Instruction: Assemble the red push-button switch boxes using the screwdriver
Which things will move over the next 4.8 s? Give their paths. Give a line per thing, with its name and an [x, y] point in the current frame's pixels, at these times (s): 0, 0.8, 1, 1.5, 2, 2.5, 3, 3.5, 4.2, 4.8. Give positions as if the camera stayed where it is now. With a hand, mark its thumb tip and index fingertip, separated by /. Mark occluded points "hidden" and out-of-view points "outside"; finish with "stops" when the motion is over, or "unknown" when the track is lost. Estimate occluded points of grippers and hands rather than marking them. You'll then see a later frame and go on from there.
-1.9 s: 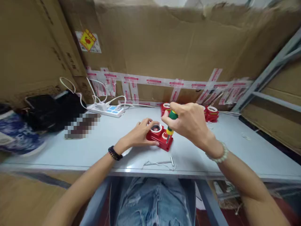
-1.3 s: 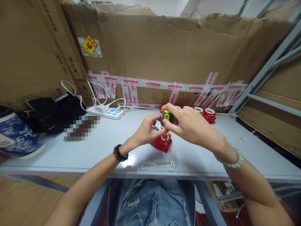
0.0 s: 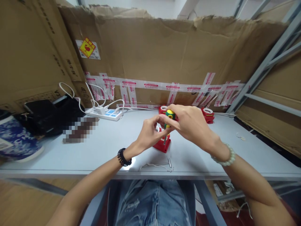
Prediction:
red push-button switch box: [162, 143] [162, 143] [162, 143] [162, 143] [162, 143] [162, 143] [162, 143] [162, 140] [156, 136] [148, 138]
green and yellow screwdriver: [168, 122] [166, 122] [168, 123] [166, 123] [168, 123] [166, 124] [170, 123] [168, 127] [169, 125] [175, 117]
left hand: [171, 127]/[165, 127] [171, 128]/[165, 128] [172, 132]/[168, 132] [168, 127]/[164, 129] [169, 127]/[167, 128] [172, 128]/[166, 127] [172, 129]/[167, 127] [168, 152]/[169, 130] [163, 139]/[155, 123] [154, 140]/[149, 126]
right hand: [161, 117]/[168, 114] [159, 117]/[171, 114] [161, 119]/[160, 113] [163, 119]/[159, 113] [163, 118]/[165, 114] [163, 121]/[162, 113] [164, 118]/[166, 114] [163, 120]/[169, 116] [171, 109]/[173, 114] [178, 100]/[181, 108]

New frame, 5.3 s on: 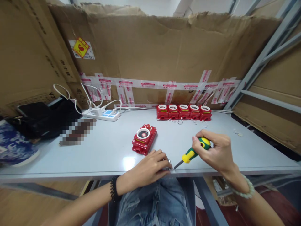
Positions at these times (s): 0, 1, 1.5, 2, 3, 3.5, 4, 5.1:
red push-button switch box: [144, 139] [144, 139] [144, 139] [144, 139] [144, 139] [140, 139] [140, 143] [142, 144]
green and yellow screwdriver: [191, 154] [202, 155] [202, 170] [200, 171] [190, 157] [185, 158] [181, 158] [184, 158]
small metal hammer with chain: [168, 163] [171, 162] [164, 164] [164, 164] [161, 165] stops
left hand: [170, 173]/[172, 168] [171, 164]/[169, 164] [155, 154]/[154, 151] [157, 155]/[157, 150] [141, 149]/[148, 129] [135, 155]/[145, 129] [137, 154]/[139, 134] [139, 155]/[142, 135]
right hand: [195, 139]/[197, 145] [214, 142]/[213, 147] [225, 173]/[225, 173] [226, 175]/[221, 175] [211, 157]/[207, 158] [202, 156]/[197, 156] [198, 153]/[194, 155] [202, 154]/[198, 153]

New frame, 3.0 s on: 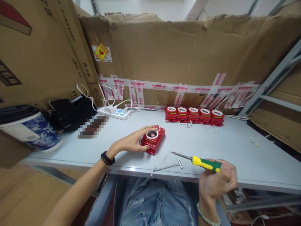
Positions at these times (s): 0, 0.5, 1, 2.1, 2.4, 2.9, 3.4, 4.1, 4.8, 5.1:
red push-button switch box: [153, 139] [149, 139] [148, 142] [151, 143] [147, 141] [147, 142] stops
green and yellow screwdriver: [199, 162] [194, 162] [189, 162] [193, 162] [187, 156] [187, 159] [184, 159] [185, 160] stops
left hand: [149, 148]/[157, 129] [144, 153]/[155, 129] [145, 153]/[148, 133] [148, 154]/[152, 135] [146, 150]/[149, 132] [146, 152]/[148, 134] [144, 153]/[148, 135] stops
right hand: [223, 165]/[218, 164] [212, 162]/[207, 162] [208, 159]/[203, 160] [212, 160]/[208, 159] [199, 163]/[201, 152] [198, 161]/[201, 156] [193, 161]/[195, 158] unknown

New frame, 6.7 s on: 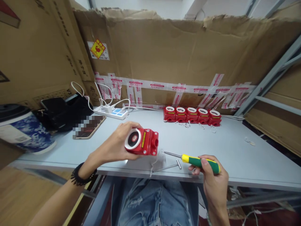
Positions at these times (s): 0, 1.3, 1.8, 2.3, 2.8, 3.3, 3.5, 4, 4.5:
red push-button switch box: [142, 141] [149, 146] [149, 146] [148, 143] [153, 134] [147, 134] [148, 135] [150, 135] [152, 135]
green and yellow screwdriver: [193, 161] [197, 165] [192, 166] [184, 156] [177, 105] [156, 100] [153, 101] [157, 100] [162, 100]
left hand: [141, 151]/[142, 131] [147, 156]/[150, 137] [147, 157]/[150, 139] [148, 154]/[151, 135] [158, 139]/[148, 122] [152, 138]/[145, 121] [152, 137]/[151, 128] [154, 136]/[154, 130] [156, 136]/[156, 129]
right hand: [202, 160]/[201, 159] [208, 162]/[206, 162] [209, 170]/[209, 163] [197, 155]/[198, 156] [176, 87]/[183, 98] [151, 83]/[164, 91] [146, 84]/[159, 90] [149, 84]/[151, 82] [153, 87]/[161, 89]

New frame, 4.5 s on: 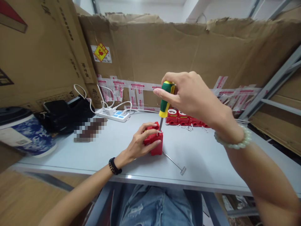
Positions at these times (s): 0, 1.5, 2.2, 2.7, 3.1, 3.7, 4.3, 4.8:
red push-button switch box: [154, 139] [154, 140] [155, 140] [152, 139] [152, 132] [157, 136] [152, 134] [152, 139]
green and yellow screwdriver: [165, 104] [163, 105] [159, 104] [190, 95] [197, 129] [198, 128] [185, 126] [189, 126]
left hand: [158, 141]/[158, 133] [157, 141]/[159, 134] [158, 141]/[159, 134] [157, 141]/[155, 127] [157, 140]/[157, 118] [160, 142]/[171, 127] [157, 139]/[164, 123] [159, 143]/[167, 127]
right hand: [155, 91]/[163, 92] [152, 91]/[162, 94] [147, 88]/[156, 93] [192, 65]/[198, 85] [182, 115]/[187, 118] [196, 116]/[194, 121] [189, 119]/[190, 121] [194, 117]/[196, 119]

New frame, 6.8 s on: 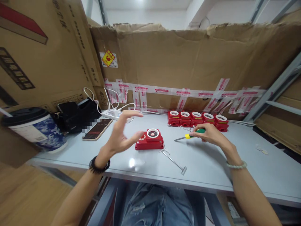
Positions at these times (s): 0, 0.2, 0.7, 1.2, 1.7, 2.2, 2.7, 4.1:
red push-button switch box: [150, 140] [151, 139] [152, 139] [152, 139] [152, 139] [152, 139] [156, 136] [152, 134]
green and yellow screwdriver: [191, 135] [189, 141] [182, 142] [182, 142] [182, 142] [182, 140] [174, 137] [164, 160]
left hand: [145, 127]/[145, 116] [153, 145]/[156, 124] [153, 148]/[159, 130] [153, 148]/[159, 130] [153, 148]/[159, 130] [154, 147]/[158, 129] [156, 146]/[160, 127] [152, 142]/[156, 126]
right hand: [190, 134]/[193, 135] [190, 144]/[190, 142] [183, 145]/[182, 143] [183, 145]/[183, 143] [183, 145]/[183, 143] [182, 144]/[182, 140] [167, 141]/[176, 146] [169, 166]/[165, 162]

